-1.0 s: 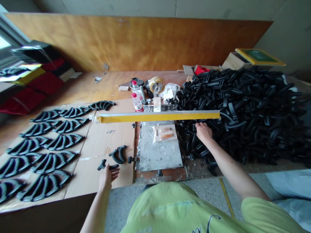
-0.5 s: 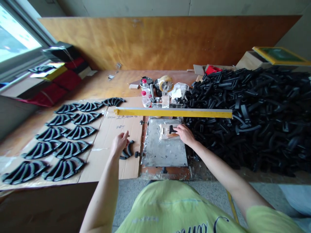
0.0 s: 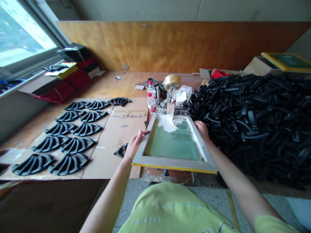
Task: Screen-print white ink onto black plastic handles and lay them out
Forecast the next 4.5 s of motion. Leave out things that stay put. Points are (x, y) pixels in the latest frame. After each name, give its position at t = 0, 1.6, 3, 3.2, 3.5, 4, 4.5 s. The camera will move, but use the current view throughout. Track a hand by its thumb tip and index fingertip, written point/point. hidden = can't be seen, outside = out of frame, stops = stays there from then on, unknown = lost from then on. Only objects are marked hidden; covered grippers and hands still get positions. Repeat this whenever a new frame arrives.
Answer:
yellow-edged screen printing frame: (173, 140) (182, 116) (178, 115) (178, 115) (181, 113) (174, 137) (172, 144)
small wooden squeegee: (171, 109) (171, 109) (171, 109) (171, 109) (171, 109) (171, 109) (167, 125)
black plastic handle: hidden (174, 134) (121, 157) (117, 157) stops
black plastic handle: hidden hidden (205, 129) (185, 127) (172, 131) hidden hidden
left hand: (143, 131)/(150, 132) (138, 109)/(148, 111) (120, 143)/(122, 150) (130, 129)/(133, 134) (140, 106)/(146, 111) (141, 127)/(148, 128) (150, 146)/(149, 141)
right hand: (192, 125)/(188, 121) (188, 124)/(188, 121) (202, 130)/(203, 127) (184, 131)/(185, 130) (176, 134)/(170, 132) (194, 124)/(190, 123) (170, 127)/(169, 127)

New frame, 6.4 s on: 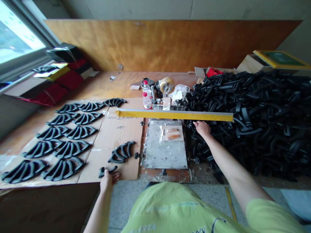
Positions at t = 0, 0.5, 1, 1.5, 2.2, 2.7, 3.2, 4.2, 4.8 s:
yellow-edged screen printing frame: (173, 115) (173, 115) (171, 138) (169, 144) (169, 144) (182, 111) (188, 105) stops
small wooden squeegee: (166, 103) (166, 103) (166, 103) (164, 121) (165, 124) (167, 103) stops
black plastic handle: (129, 148) (129, 148) (129, 148) (129, 148) (129, 148) (129, 148) (129, 148) (126, 143) (126, 143)
black plastic handle: (124, 150) (124, 150) (124, 150) (124, 150) (124, 150) (124, 150) (124, 150) (117, 145) (117, 146)
black plastic handle: (119, 153) (119, 153) (119, 153) (119, 153) (119, 153) (119, 153) (119, 153) (111, 150) (112, 151)
black plastic handle: hidden (106, 164) (106, 164) (106, 164) (106, 164) (106, 164) (106, 164) (100, 169) (100, 168)
black plastic handle: (195, 125) (170, 132) hidden hidden hidden (171, 132) (144, 152) (118, 165) (125, 155)
right hand: (195, 122)/(197, 123) (174, 134)/(170, 132) (190, 123)/(186, 120) (166, 124)/(165, 124) (167, 128)/(163, 123) (183, 125)/(183, 122) (145, 154)/(144, 152) (118, 158)/(121, 151) (119, 155)/(121, 153)

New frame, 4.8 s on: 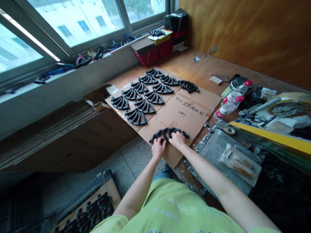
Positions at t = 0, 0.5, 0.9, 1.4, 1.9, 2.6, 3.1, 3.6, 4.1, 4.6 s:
yellow-edged screen printing frame: (277, 138) (277, 138) (277, 138) (277, 138) (277, 138) (277, 138) (277, 138) (229, 160) (219, 164) (221, 167)
small wooden squeegee: (276, 132) (276, 132) (276, 132) (276, 132) (276, 132) (276, 132) (276, 132) (276, 132) (260, 148) (251, 166)
black plastic handle: (184, 134) (183, 113) (193, 98) (188, 96) stops
black plastic handle: (177, 131) (178, 111) (190, 94) (185, 94) stops
black plastic handle: (171, 132) (172, 111) (186, 92) (182, 92) stops
black plastic handle: (164, 133) (167, 112) (183, 91) (179, 90) stops
black plastic handle: (155, 137) (162, 112) (179, 90) (175, 89) stops
black plastic handle: (175, 140) (183, 138) stops
black plastic handle: hidden hidden hidden hidden hidden outside (254, 171) hidden hidden hidden
left hand: (165, 141)/(164, 138) (173, 118)/(170, 118) (185, 98)/(184, 96) (179, 99)/(177, 94) (177, 117)/(175, 113) (195, 142)/(192, 137) (216, 138)/(212, 132) (234, 148)/(231, 147) (212, 159)/(206, 148) (211, 159)/(206, 149)
right hand: (172, 138)/(173, 136) (177, 120)/(178, 119) (185, 101)/(187, 102) (181, 100)/(183, 97) (241, 160)/(237, 157) (294, 197)/(291, 186) (249, 168)/(253, 160) unknown

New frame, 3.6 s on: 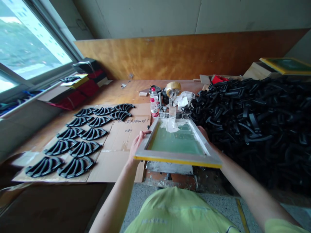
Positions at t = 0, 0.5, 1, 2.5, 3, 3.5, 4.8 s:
yellow-edged screen printing frame: (176, 140) (174, 147) (173, 148) (177, 118) (177, 118) (175, 138) (173, 146)
small wooden squeegee: (173, 113) (176, 121) (173, 135) (172, 109) (172, 109) (172, 109) (172, 115)
black plastic handle: hidden hidden hidden (202, 135) (179, 135) hidden hidden
left hand: (143, 132)/(150, 132) (154, 148)/(152, 144) (154, 148)/(152, 144) unknown

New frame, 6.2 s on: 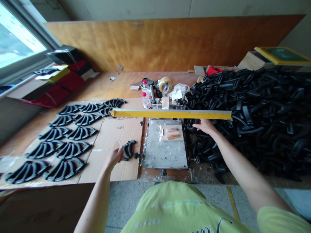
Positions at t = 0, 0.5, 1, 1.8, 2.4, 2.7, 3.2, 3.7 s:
yellow-edged screen printing frame: (171, 114) (172, 116) (167, 138) (167, 144) (167, 141) (175, 112) (170, 114) (170, 114)
small wooden squeegee: (165, 102) (165, 102) (165, 102) (162, 133) (165, 104) stops
black plastic handle: (195, 125) (168, 132) hidden hidden hidden (170, 132) (137, 154) (116, 157)
left hand: (126, 145)/(125, 152) (131, 111)/(139, 113) (134, 131)/(142, 131) (147, 147)/(145, 140) (137, 135)/(143, 134) (132, 109)/(139, 109) (137, 152)/(143, 157) (120, 157)/(121, 167)
right hand: (191, 126)/(190, 121) (173, 132)/(170, 130) unknown

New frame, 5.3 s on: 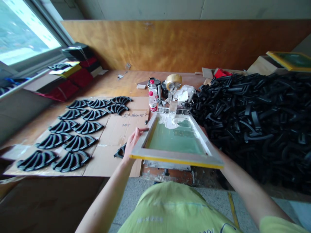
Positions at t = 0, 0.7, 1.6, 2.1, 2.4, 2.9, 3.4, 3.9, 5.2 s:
yellow-edged screen printing frame: (175, 138) (172, 144) (185, 113) stops
small wooden squeegee: (173, 107) (173, 133) (173, 102) stops
black plastic handle: (135, 144) (135, 144) (135, 144) (135, 144) (135, 144) (135, 144) (136, 143) (136, 141) (129, 120)
black plastic handle: (130, 147) (130, 147) (130, 147) (130, 147) (130, 147) (130, 147) (130, 146) (130, 146) (124, 120)
black plastic handle: (121, 151) (121, 151) (121, 151) (121, 151) (121, 151) (121, 151) (121, 151) (121, 150) (114, 118)
black plastic handle: (118, 155) (118, 155) (118, 155) (118, 155) (118, 155) (118, 155) (118, 155) (114, 153) (108, 118)
black plastic handle: hidden hidden (175, 133) (147, 152) (115, 164) (112, 164) (112, 164) (106, 159) (100, 119)
black plastic handle: hidden hidden hidden hidden (196, 136) (172, 133) stops
left hand: (139, 128)/(148, 130) (152, 146)/(150, 140) (140, 110)/(148, 108) (145, 151)/(151, 154) (116, 162)/(122, 166) (133, 128)/(134, 132) (132, 135)/(135, 131) (125, 158)/(123, 154) (119, 124)/(117, 123)
right hand: (190, 128)/(188, 126) (174, 133)/(174, 134) (186, 126)/(186, 123) (176, 141)/(174, 141) (195, 139)/(196, 137) (176, 135)/(172, 134) (167, 138)/(162, 136) (134, 147)/(135, 146) (122, 127)/(124, 125)

